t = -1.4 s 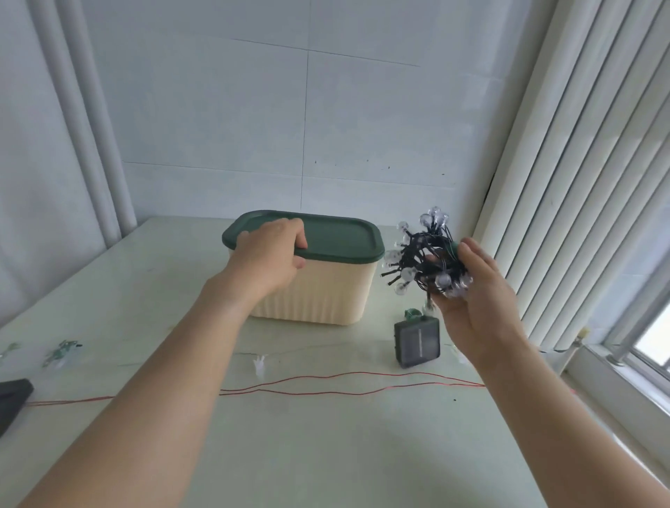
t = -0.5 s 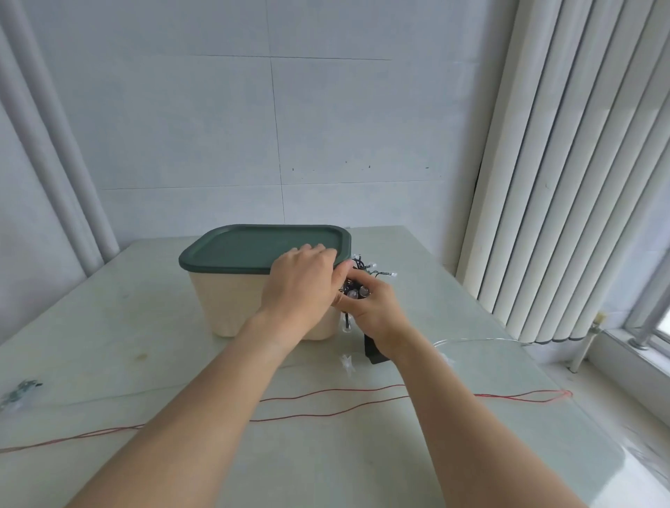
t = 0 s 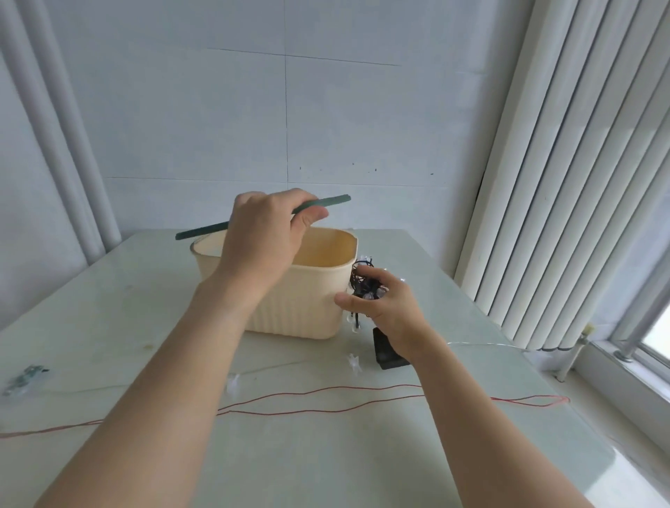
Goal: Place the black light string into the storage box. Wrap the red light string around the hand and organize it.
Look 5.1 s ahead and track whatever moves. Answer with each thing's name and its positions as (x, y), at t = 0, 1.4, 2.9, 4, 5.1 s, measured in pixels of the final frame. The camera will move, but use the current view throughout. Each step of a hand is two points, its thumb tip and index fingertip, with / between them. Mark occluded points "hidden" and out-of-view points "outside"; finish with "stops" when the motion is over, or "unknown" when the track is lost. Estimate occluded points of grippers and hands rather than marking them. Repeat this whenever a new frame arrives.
black light string bundle with solar panel: (364, 283) (276, 249) hidden hidden hidden
dark green box lid: (296, 209) (206, 180) (161, 265) stops
red light string with yellow bulbs and solar panel: (293, 403) (293, 403) (254, 373) (319, 328) (386, 412)
left hand: (325, 203)/(320, 205) (178, 147)/(191, 160) (150, 431)/(174, 414) (261, 408)/(271, 449) unknown
right hand: (335, 300)/(351, 272) (292, 245)/(294, 218) (263, 417)/(266, 395) (326, 434)/(341, 451) outside

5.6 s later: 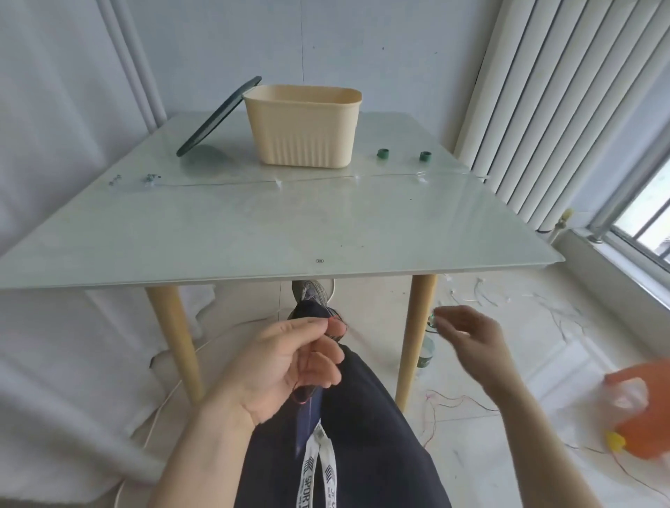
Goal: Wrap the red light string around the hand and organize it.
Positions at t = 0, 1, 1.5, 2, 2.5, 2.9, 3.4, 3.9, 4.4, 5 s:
red light string with yellow bulbs and solar panel: (310, 390) (345, 350) (342, 374) (324, 330) (312, 378) (337, 394) (316, 394) (295, 369) (332, 411) (310, 344)
left hand: (331, 327)/(346, 337) (339, 340)/(353, 360) (325, 388)/(331, 397) (295, 335)/(312, 338) (315, 356)/(327, 336) (341, 368)/(354, 404) (307, 362)/(321, 378) (282, 333)/(299, 321) (345, 374)/(380, 402) (286, 339)/(310, 325)
right hand: (434, 321)/(431, 314) (367, 330)/(374, 333) (376, 353)/(381, 357) (391, 351)/(398, 366) (325, 420)/(328, 430) (336, 384)/(355, 380) (359, 363)/(360, 377) (356, 425)/(373, 442) (349, 372)/(358, 381) (375, 377)/(382, 405)

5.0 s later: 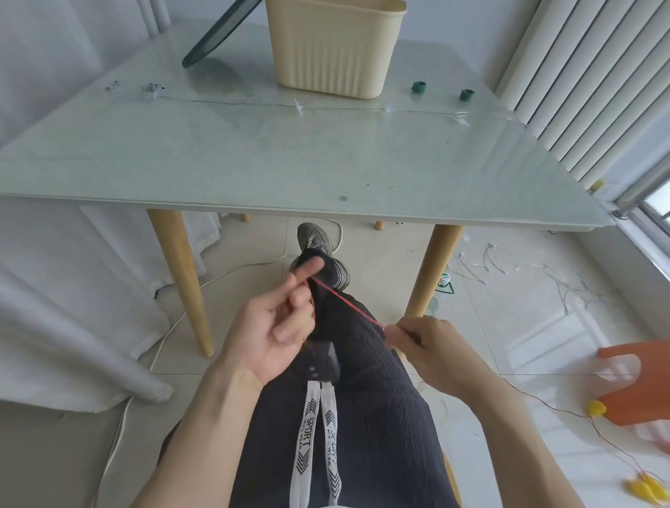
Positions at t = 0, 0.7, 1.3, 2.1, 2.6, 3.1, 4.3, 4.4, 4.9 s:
red light string with yellow bulbs and solar panel: (325, 287) (341, 371) (336, 358) (345, 325) (312, 310) (351, 357) (341, 335) (339, 349) (336, 323)
left hand: (301, 279)/(327, 266) (362, 331)/(391, 353) (352, 325)/(384, 359) (333, 301)/(339, 313) (307, 270)/(327, 264) (372, 335)/(400, 335) (349, 293)/(382, 322) (352, 298)/(387, 345) (325, 288)/(360, 292)
right hand: (389, 327)/(394, 354) (355, 323)/(361, 332) (354, 319)/(368, 324) (361, 306)/(354, 318) (368, 378)/(367, 386) (374, 324)/(388, 322) (336, 345)/(358, 342) (338, 350)/(374, 340) (360, 321)/(356, 334)

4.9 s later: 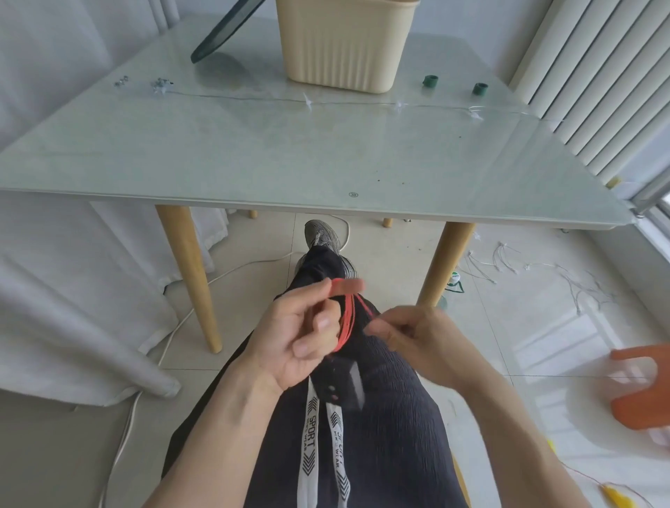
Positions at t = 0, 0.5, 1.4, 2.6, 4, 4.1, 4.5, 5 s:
red light string with yellow bulbs and solar panel: (345, 322) (332, 322) (349, 324) (353, 361) (359, 363) (370, 362) (323, 312) (342, 334)
left hand: (335, 286)/(370, 290) (344, 290)/(350, 297) (341, 288)/(380, 292) (369, 324)/(402, 360) (375, 330)/(404, 382) (369, 323)/(403, 364) (303, 277)/(342, 274) (345, 286)/(389, 310)
right hand: (369, 320)/(366, 334) (344, 351)/(329, 357) (379, 313)/(377, 320) (366, 325)/(378, 332) (366, 348)/(381, 331) (373, 318)/(384, 328) (384, 338)/(376, 359) (363, 374)/(344, 379)

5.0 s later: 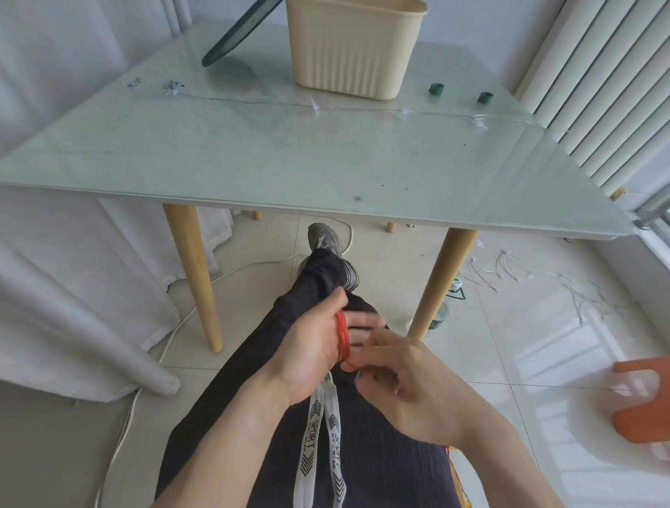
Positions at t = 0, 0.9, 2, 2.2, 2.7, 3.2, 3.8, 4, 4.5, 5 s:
red light string with yellow bulbs and solar panel: (342, 335) (332, 326) (375, 351) (353, 324) (369, 334) (379, 329) (337, 324) (330, 331) (335, 332) (364, 310)
left hand: (347, 288)/(389, 313) (324, 288)/(363, 289) (384, 346)/(393, 380) (363, 323)/(380, 329) (386, 336)/(388, 349) (383, 335)/(385, 380) (324, 285)/(315, 323) (319, 297)/(318, 323) (345, 302)/(350, 331) (350, 299)/(353, 331)
right hand: (362, 376)/(343, 380) (390, 325)/(393, 361) (368, 356)/(388, 371) (375, 380)/(381, 360) (427, 330)/(426, 361) (395, 308)/(388, 330) (370, 317)/(373, 337) (377, 305)/(384, 330) (352, 313)/(350, 344) (382, 286)/(372, 306)

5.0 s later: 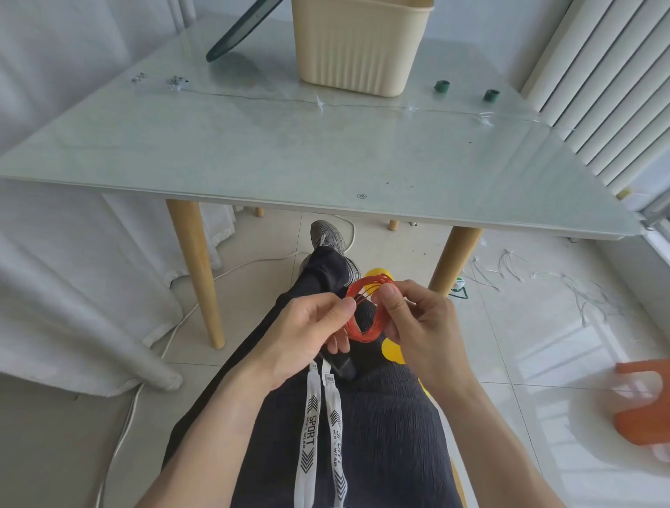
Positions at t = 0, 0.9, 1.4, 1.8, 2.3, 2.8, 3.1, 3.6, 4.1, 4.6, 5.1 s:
red light string with yellow bulbs and solar panel: (367, 308) (342, 299) (303, 299) (311, 297) (338, 311) (373, 373) (341, 373) (332, 311) (350, 325) (362, 381) (341, 311)
left hand: (354, 296)/(356, 328) (330, 278)/(350, 302) (291, 264)/(322, 273) (298, 265)/(335, 272) (340, 289)/(361, 286) (377, 308)/(379, 369) (361, 328)/(345, 362) (311, 274)/(321, 293) (362, 302)/(371, 302) (378, 335)/(366, 367) (341, 289)/(360, 303)
right hand: (386, 284)/(375, 304) (349, 311)/(361, 341) (393, 324)/(399, 361) (392, 343)/(384, 351) (355, 368)/(338, 369) (356, 341)/(373, 336) (355, 358)/(365, 351) (394, 328)/(399, 346) (350, 366)/(350, 384) (350, 364)/(386, 353) (356, 372)/(364, 370)

